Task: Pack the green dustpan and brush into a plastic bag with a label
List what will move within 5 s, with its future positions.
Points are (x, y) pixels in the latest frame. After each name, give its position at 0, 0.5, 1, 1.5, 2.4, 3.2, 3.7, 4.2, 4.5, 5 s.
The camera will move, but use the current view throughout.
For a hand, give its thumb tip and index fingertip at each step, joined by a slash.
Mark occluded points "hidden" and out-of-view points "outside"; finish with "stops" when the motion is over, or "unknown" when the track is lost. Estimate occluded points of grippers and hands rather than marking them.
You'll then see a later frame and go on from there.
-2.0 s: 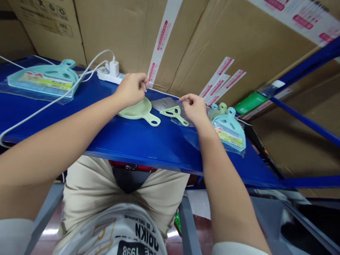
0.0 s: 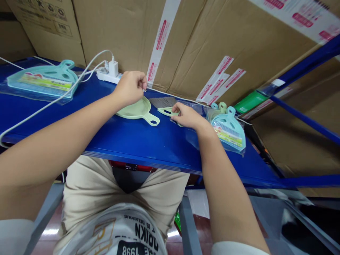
green dustpan: (137, 108) (137, 108) (137, 108) (137, 108) (133, 108) (137, 96) (141, 94) (142, 94) stops
green brush with gray bristles: (167, 109) (167, 89) (135, 106) (135, 108) (135, 109) (139, 97) (143, 96) stops
left hand: (138, 92)/(146, 93) (122, 76)/(129, 74) unknown
right hand: (172, 119)/(172, 114) (170, 105)/(173, 101) (145, 119)/(148, 116) (143, 118)/(144, 118) (143, 113)/(150, 112) (152, 103)/(160, 102) (152, 105)/(156, 109) (155, 106)/(157, 108) (156, 105)/(160, 107) (157, 106)/(161, 105)

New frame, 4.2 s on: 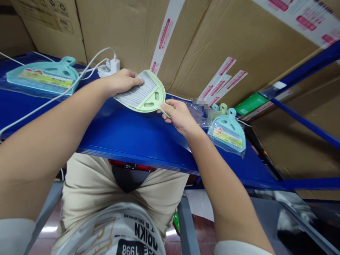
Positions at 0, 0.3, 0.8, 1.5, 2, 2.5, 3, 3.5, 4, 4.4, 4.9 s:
green dustpan: (144, 94) (146, 93) (146, 95) (147, 94) (148, 95) (151, 94) (156, 93) (154, 89) (158, 92) (150, 85) (151, 86)
green brush with gray bristles: (146, 95) (147, 95) (147, 97) (147, 95) (149, 96) (153, 95) (158, 94) (157, 91) (158, 93) (151, 87) (153, 88)
left hand: (144, 83)/(142, 88) (143, 81)/(143, 86) (150, 83)/(141, 91) (146, 81)/(143, 89) (146, 83)/(145, 89) (149, 84)/(146, 86) (155, 87)/(154, 84) (152, 85)/(150, 80) (154, 85)/(152, 82) (145, 78)/(145, 77) (147, 81)/(147, 78)
right hand: (156, 105)/(159, 107) (158, 104)/(162, 107) (159, 106)/(163, 105) (165, 110)/(163, 103) (165, 113)/(161, 105) (175, 115)/(171, 112) (177, 112)/(175, 107) (176, 109)/(173, 104) (178, 109)/(175, 104) (178, 109)/(184, 108) (182, 110)/(184, 105)

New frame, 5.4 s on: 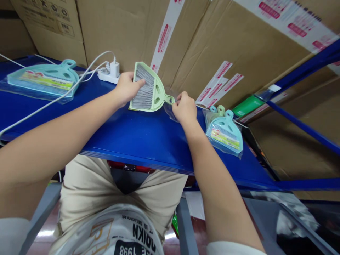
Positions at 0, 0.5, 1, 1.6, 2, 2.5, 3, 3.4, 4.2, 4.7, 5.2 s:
green dustpan: (149, 89) (150, 86) (154, 91) (154, 92) (153, 94) (152, 88) (149, 87) (150, 88) (154, 87) (153, 86) (161, 83)
green brush with gray bristles: (151, 91) (152, 88) (155, 93) (156, 94) (155, 95) (154, 90) (151, 89) (151, 90) (155, 88) (154, 87) (162, 85)
clear plastic bag: (180, 108) (181, 98) (179, 100) (175, 100) (170, 101) (165, 96) (162, 92) (162, 93) (164, 92) (162, 91) (157, 86)
left hand: (144, 83)/(146, 82) (146, 78)/(146, 78) (154, 84)/(152, 82) (155, 83)/(152, 82) (151, 84)/(152, 83) (147, 77)/(146, 78) (141, 76)/(140, 77) (142, 80)/(138, 78) (146, 81)/(147, 78) (146, 82)/(148, 80) unknown
right hand: (176, 105)/(173, 100) (173, 100)/(170, 93) (177, 96)/(173, 94) (172, 96)/(167, 97) (163, 95)/(161, 98) (192, 88)/(188, 90) (172, 97)/(176, 99) (171, 89)/(175, 98) (176, 83)/(177, 95) (175, 83)/(177, 97) (182, 80)/(184, 94)

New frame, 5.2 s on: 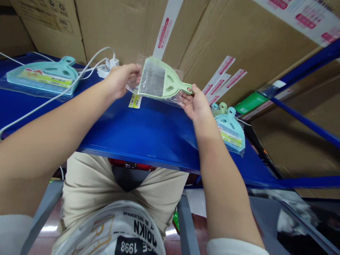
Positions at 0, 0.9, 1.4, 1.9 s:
green dustpan: (161, 80) (165, 93) (165, 96) (167, 94)
green brush with gray bristles: (162, 81) (166, 93) (166, 96) (168, 94)
clear plastic bag: (157, 82) (160, 93) stops
right hand: (183, 76)/(185, 91) (192, 79)/(187, 89) (191, 83)/(187, 89) (192, 82)/(188, 88)

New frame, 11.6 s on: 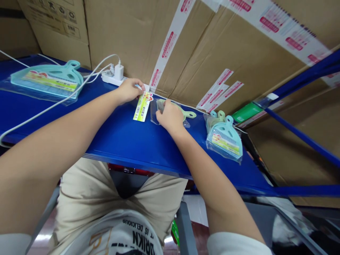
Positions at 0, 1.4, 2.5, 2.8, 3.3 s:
clear plastic bag: (168, 114) (161, 118) stops
yellow-green paper label: (142, 106) (142, 111) (152, 114) (153, 113) (157, 113)
left hand: (142, 94)/(145, 91) (154, 112)/(158, 106) (152, 111)/(151, 98) (153, 112)/(153, 101) (156, 110)/(155, 101)

